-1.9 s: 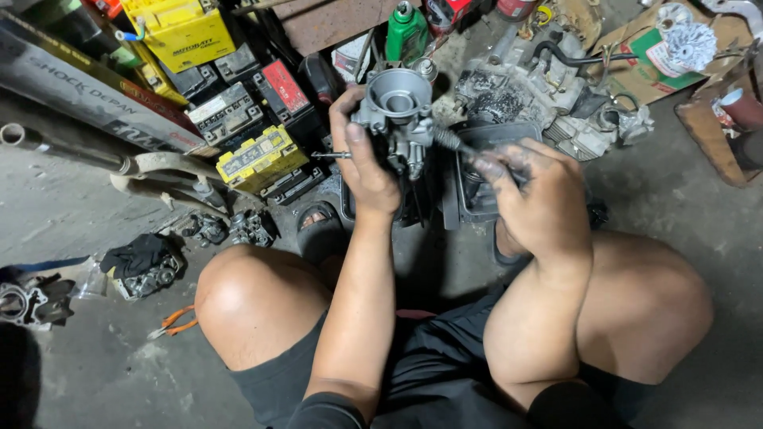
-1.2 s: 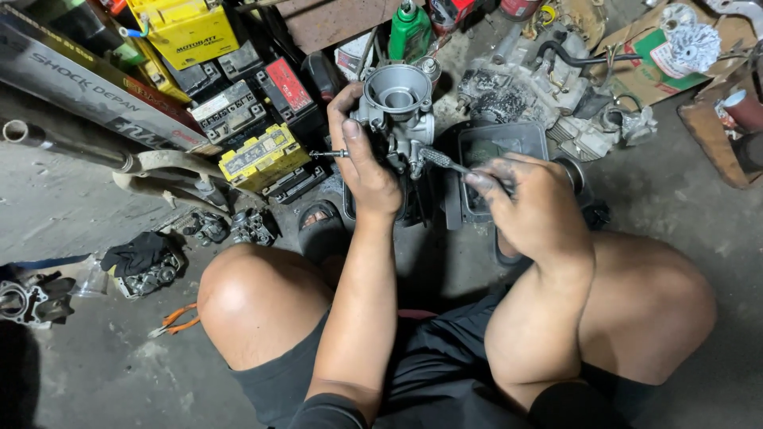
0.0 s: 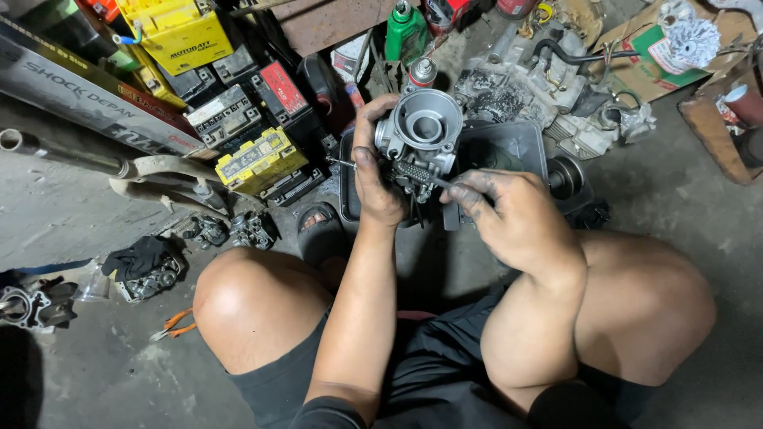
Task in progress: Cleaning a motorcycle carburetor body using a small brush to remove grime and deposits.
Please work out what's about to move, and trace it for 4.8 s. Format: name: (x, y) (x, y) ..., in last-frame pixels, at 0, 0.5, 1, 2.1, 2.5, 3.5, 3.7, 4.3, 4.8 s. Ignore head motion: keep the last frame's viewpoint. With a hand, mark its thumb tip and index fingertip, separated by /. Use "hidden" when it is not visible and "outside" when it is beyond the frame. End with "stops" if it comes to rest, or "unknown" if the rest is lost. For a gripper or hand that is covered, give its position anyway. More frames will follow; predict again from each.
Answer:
silver carburetor body: (421, 141) (417, 139) (421, 146) (386, 139) (388, 137) (459, 136) (457, 148) (378, 108) (388, 109)
small dark brush: (444, 184) (445, 179) (441, 182) (442, 192) (495, 145) (536, 132) (532, 133) (509, 141) (459, 154)
left hand: (353, 151)/(403, 99) (349, 150)/(396, 99) (351, 156)/(401, 101) (312, 146)/(361, 95) (311, 139)/(364, 92) (382, 123)/(440, 117) (372, 121)/(457, 148) (327, 116)/(379, 107) (356, 117)/(381, 110)
right hand: (456, 190)/(451, 205) (459, 185)/(454, 200) (455, 190)/(451, 206) (458, 200)/(455, 201) (467, 172)/(470, 173) (486, 144)/(486, 127) (476, 153)/(478, 155) (530, 126)/(490, 152) (464, 163)/(456, 178)

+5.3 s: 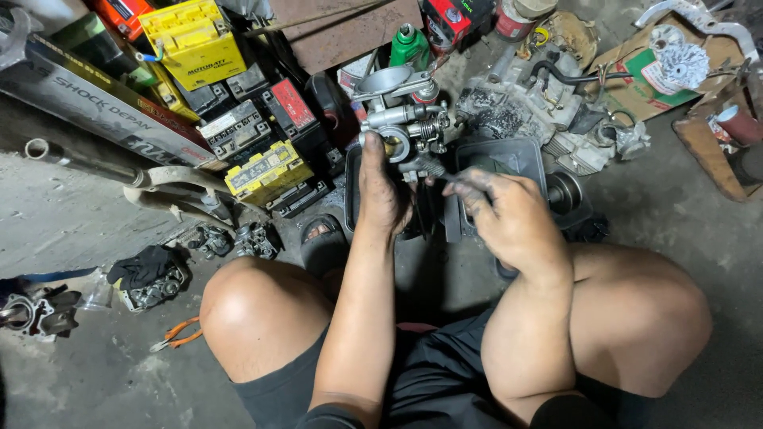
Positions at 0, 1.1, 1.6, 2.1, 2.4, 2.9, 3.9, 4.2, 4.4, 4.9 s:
silver carburetor body: (399, 123) (393, 124) (383, 134) (377, 133) (376, 131) (374, 132) (380, 133) (372, 130) (374, 130) (383, 137)
small dark brush: (454, 179) (448, 196) (443, 192) (436, 196) (449, 186) (449, 186) (432, 197) (438, 187) (432, 198) (441, 188)
left hand: (368, 135)/(391, 126) (358, 129)/(378, 122) (325, 149)/(368, 121) (319, 143)/(368, 124) (325, 137)/(375, 123) (329, 132)/(378, 123) (321, 132)/(386, 117) (317, 133)/(382, 119) (322, 133)/(393, 122) (330, 135)/(399, 122)
right hand: (458, 187)/(453, 197) (451, 203)/(450, 200) (445, 200)/(437, 199) (436, 202)/(433, 199) (451, 193)/(442, 192) (460, 196)/(453, 199) (436, 205)/(436, 199) (440, 197)/(438, 190) (438, 203)/(436, 199) (443, 196)/(439, 193)

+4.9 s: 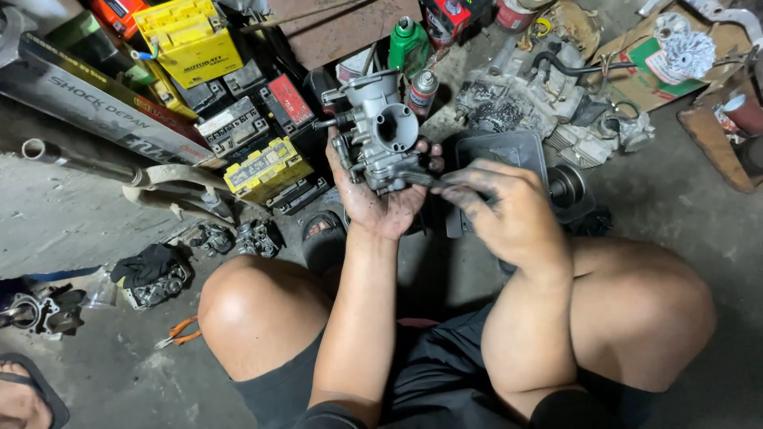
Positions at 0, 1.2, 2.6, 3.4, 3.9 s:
silver carburetor body: (381, 131) (396, 135) (411, 135) (397, 143) (394, 147)
small dark brush: (441, 184) (449, 190) (469, 179) (468, 193) (475, 185)
left hand: (328, 130)/(398, 116) (341, 139)/(384, 117) (369, 132)/(391, 111) (325, 118)/(380, 119) (335, 132)/(416, 114)
right hand: (443, 192)/(439, 188) (454, 195)/(448, 199) (474, 185)/(469, 187) (480, 199)/(469, 200) (483, 195)/(476, 192)

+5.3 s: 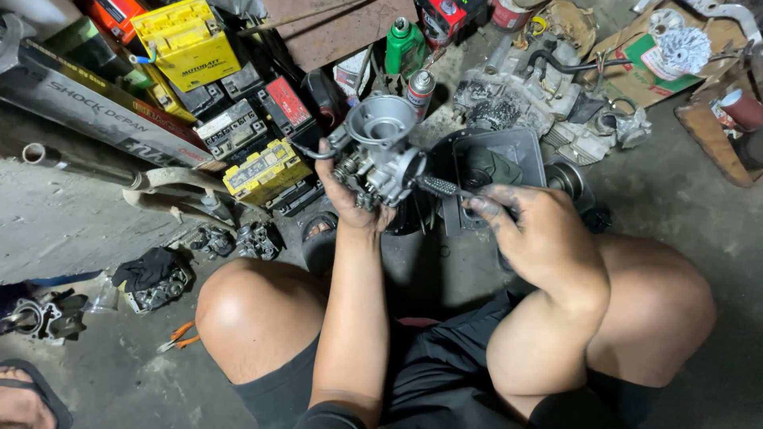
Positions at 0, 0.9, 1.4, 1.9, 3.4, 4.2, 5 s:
silver carburetor body: (381, 149) (378, 164) (363, 168) (366, 166) (418, 207) (433, 164) (356, 134)
small dark brush: (467, 195) (447, 203) (447, 204) (442, 197) (484, 169) (528, 144) (451, 178)
left hand: (346, 140)/(397, 121) (339, 142)/(399, 124) (341, 152)/(407, 134) (347, 152)/(416, 136) (376, 168)/(441, 146) (396, 172)/(413, 136) (300, 153)/(383, 132)
right hand: (483, 205)/(478, 207) (455, 212)/(449, 213) (461, 212)/(451, 217) (446, 205)/(439, 204) (424, 244)/(465, 167) (445, 198)/(516, 125) (460, 188)/(450, 184)

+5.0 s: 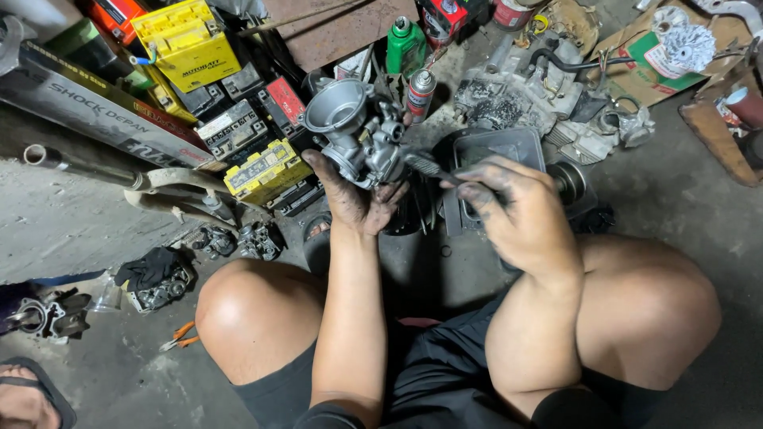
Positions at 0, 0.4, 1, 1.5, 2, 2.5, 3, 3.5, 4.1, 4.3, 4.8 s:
silver carburetor body: (355, 133) (347, 135) (348, 138) (353, 143) (374, 138) (388, 137) (385, 136) (398, 129) (389, 127) (387, 126) (378, 133)
small dark brush: (451, 178) (420, 188) (419, 191) (430, 190) (423, 189) (438, 199) (450, 188) (432, 195) (449, 194) (451, 197) (441, 185)
left hand: (299, 153)/(382, 131) (290, 155)/(370, 141) (283, 145)/(366, 153) (284, 139)/(375, 134) (315, 152)/(383, 135) (350, 157)/(372, 140) (332, 142)/(400, 137) (363, 136)/(388, 144) (357, 132)/(380, 161) (352, 133)/(375, 160) (317, 144)/(399, 139)
right hand: (459, 187)/(450, 183) (433, 187)/(426, 193) (429, 190)/(420, 193) (442, 192)/(435, 195) (440, 193)/(431, 198) (457, 207)/(453, 209) (469, 197)/(462, 196) (451, 200)/(444, 203) (466, 205)/(463, 205) (468, 206)/(465, 209) (451, 191)/(443, 191)

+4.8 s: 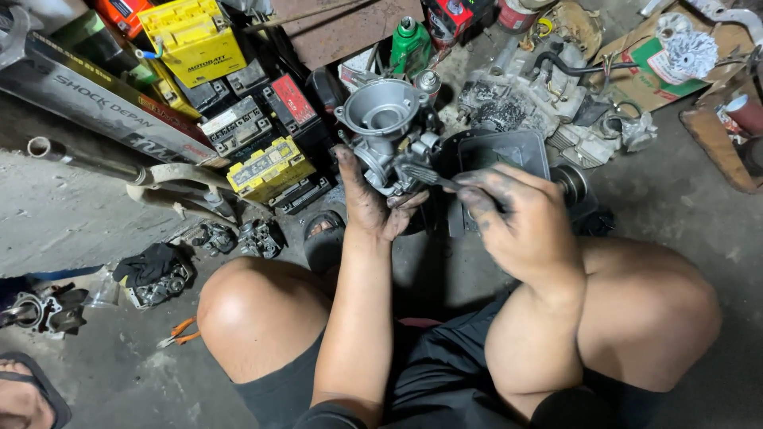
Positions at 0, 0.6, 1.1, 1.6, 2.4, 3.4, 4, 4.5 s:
silver carburetor body: (387, 131) (396, 136) (414, 140) (404, 141) (388, 135) (400, 133) (393, 133) (382, 135)
small dark brush: (451, 185) (449, 187) (455, 183) (458, 188) (455, 182) (477, 173) (450, 192) (466, 178)
left hand: (326, 141)/(408, 138) (337, 145)/(411, 140) (370, 146)/(407, 141) (351, 157)/(403, 139) (334, 150)/(402, 139) (350, 144)/(402, 129) (330, 139)/(411, 138) (319, 141)/(409, 136)
right hand: (460, 191)/(453, 191) (463, 190)/(449, 196) (467, 189)/(452, 192) (472, 192)/(455, 194) (467, 188)/(457, 192) (491, 183)/(475, 191) (464, 197)/(453, 202) (479, 185)/(475, 190)

